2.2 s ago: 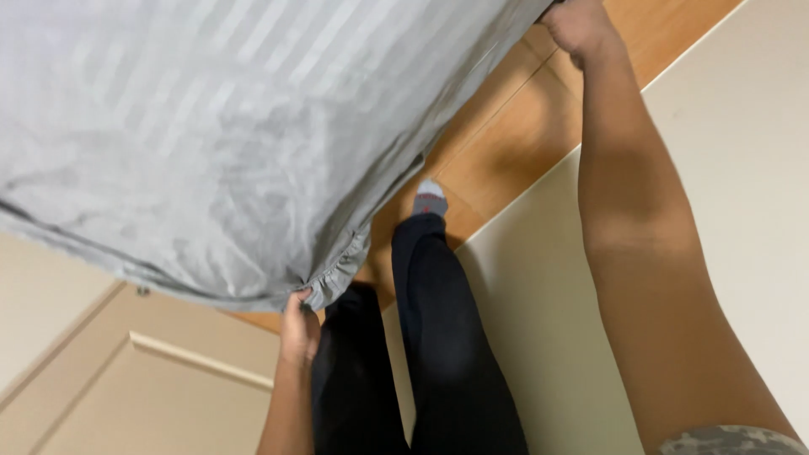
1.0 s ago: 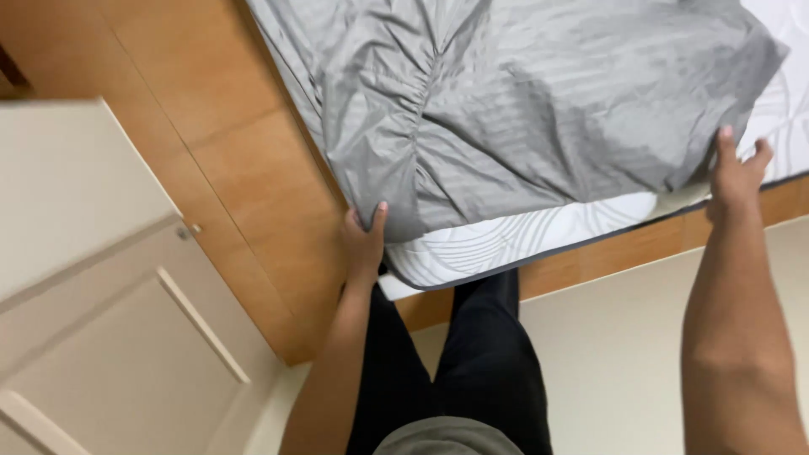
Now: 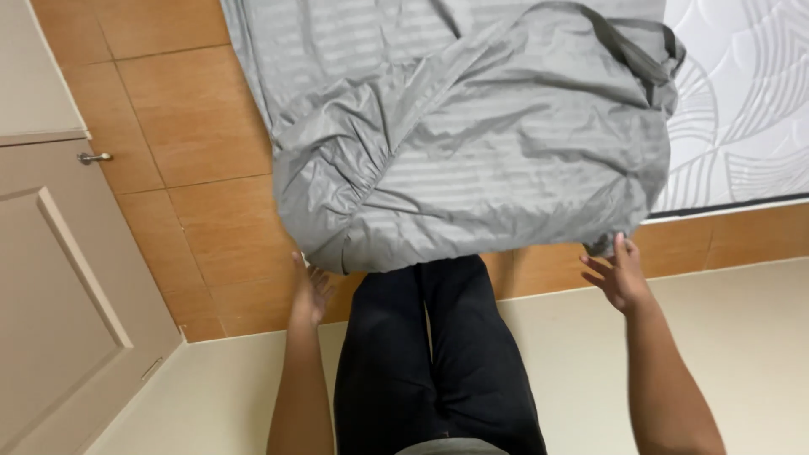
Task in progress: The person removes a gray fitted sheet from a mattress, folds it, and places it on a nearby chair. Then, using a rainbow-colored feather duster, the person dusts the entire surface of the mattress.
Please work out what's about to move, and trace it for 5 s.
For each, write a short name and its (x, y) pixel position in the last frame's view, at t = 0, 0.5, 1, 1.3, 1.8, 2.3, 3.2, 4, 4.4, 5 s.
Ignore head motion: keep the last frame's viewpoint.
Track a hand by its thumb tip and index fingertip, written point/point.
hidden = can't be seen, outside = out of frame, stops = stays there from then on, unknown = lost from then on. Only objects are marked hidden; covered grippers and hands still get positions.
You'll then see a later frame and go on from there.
gray fitted sheet: (461, 133) (460, 172) (439, 57) (452, 24) (458, 106) (473, 95) (472, 41) (471, 127) outside (453, 16)
left hand: (296, 257)/(308, 260) (284, 297)/(294, 293) (117, 56)/(121, 49) (267, 115)/(284, 139) (274, 228)/(278, 223) (339, 168)/(296, 114) (301, 93)/(235, 91) (276, 265)/(287, 257) outside (273, 96)/(273, 101)
right hand: (617, 236)/(612, 235) (654, 280)/(653, 260) unknown

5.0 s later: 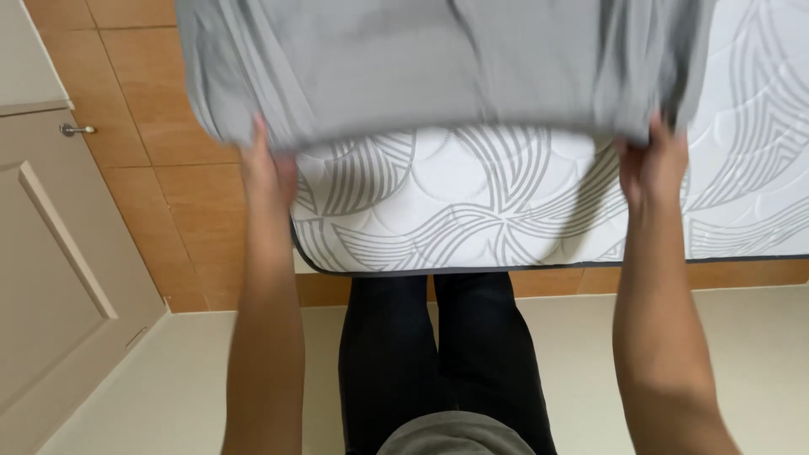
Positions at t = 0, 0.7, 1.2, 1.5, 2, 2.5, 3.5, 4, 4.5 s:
gray fitted sheet: (442, 63) (464, 155) (469, 121) (461, 127) (464, 150) (483, 26) (508, 114) (520, 113) (531, 113)
left hand: (258, 123)/(259, 116) (334, 143)/(288, 91) (332, 29)/outside (284, 189)/(256, 197) (318, 251)/(318, 233) outside (506, 208)/(502, 177) unknown
right hand: (657, 114)/(661, 96) (598, 137)/(630, 89) unknown

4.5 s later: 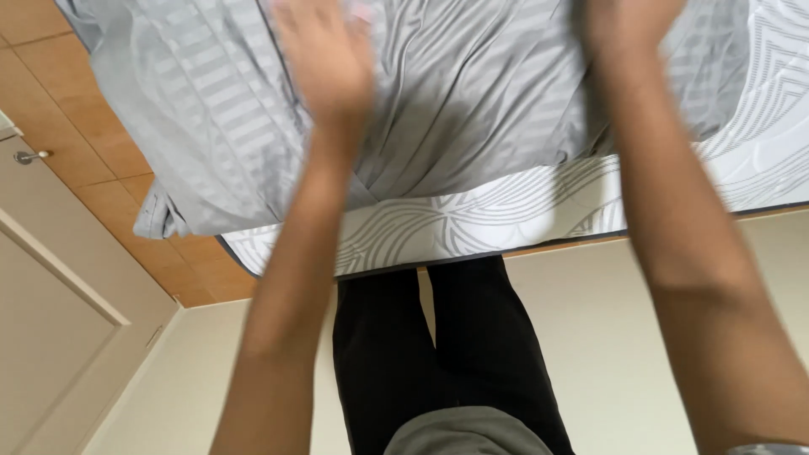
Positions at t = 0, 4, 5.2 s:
gray fitted sheet: (430, 95) (170, 83) (239, 84)
left hand: (362, 14)/outside (194, 107)/(167, 75) unknown
right hand: outside/(566, 0) outside (344, 135)/(364, 126)

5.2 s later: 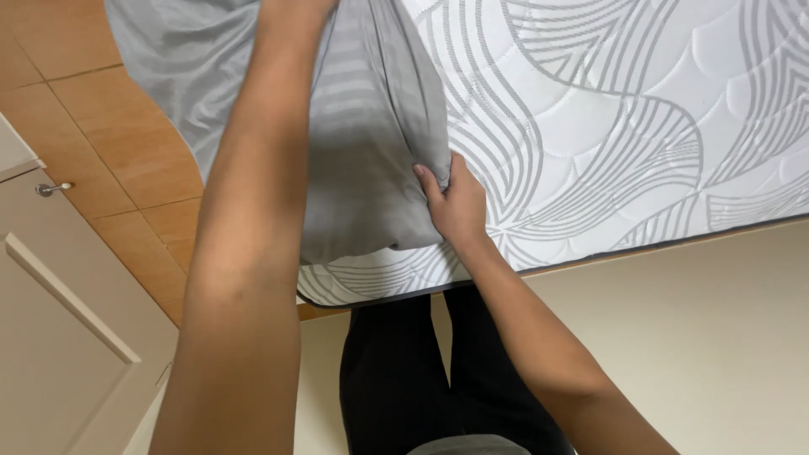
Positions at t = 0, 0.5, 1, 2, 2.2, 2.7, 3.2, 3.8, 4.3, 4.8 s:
gray fitted sheet: (335, 126) (311, 146) (313, 145) (377, 216) (329, 284) outside outside outside hidden hidden
right hand: (434, 172)/(450, 163) (358, 113)/(368, 55) unknown

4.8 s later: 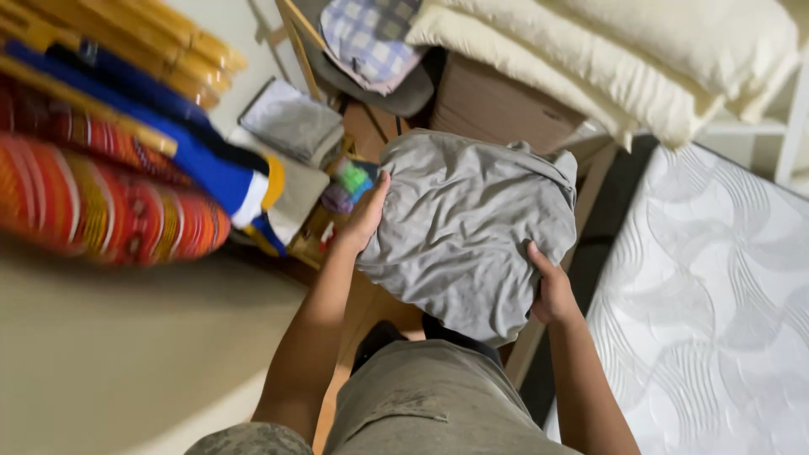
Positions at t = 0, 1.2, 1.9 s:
gray fitted sheet: (465, 230) outside (405, 24)
right hand: (532, 243)/(520, 234) outside (421, 25)/(428, 43)

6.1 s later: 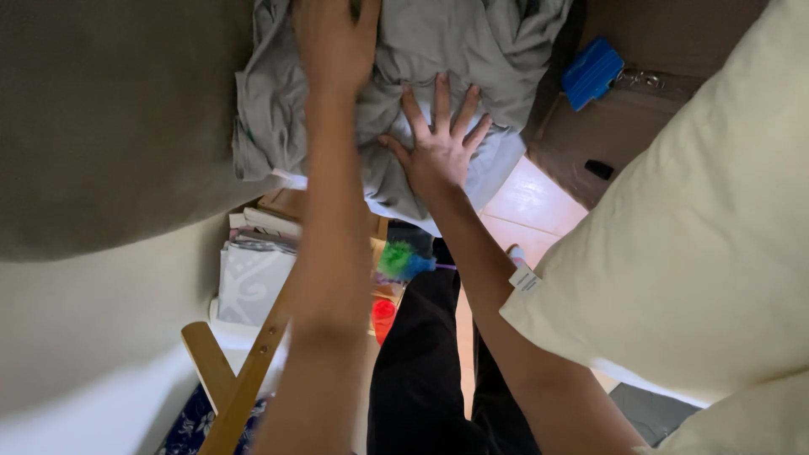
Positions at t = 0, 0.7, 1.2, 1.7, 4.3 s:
gray fitted sheet: (411, 76) (411, 76) (401, 110) (370, 124) (419, 111)
right hand: (382, 138)/(405, 85) (414, 139)/(445, 89) (427, 90)/(465, 39) unknown

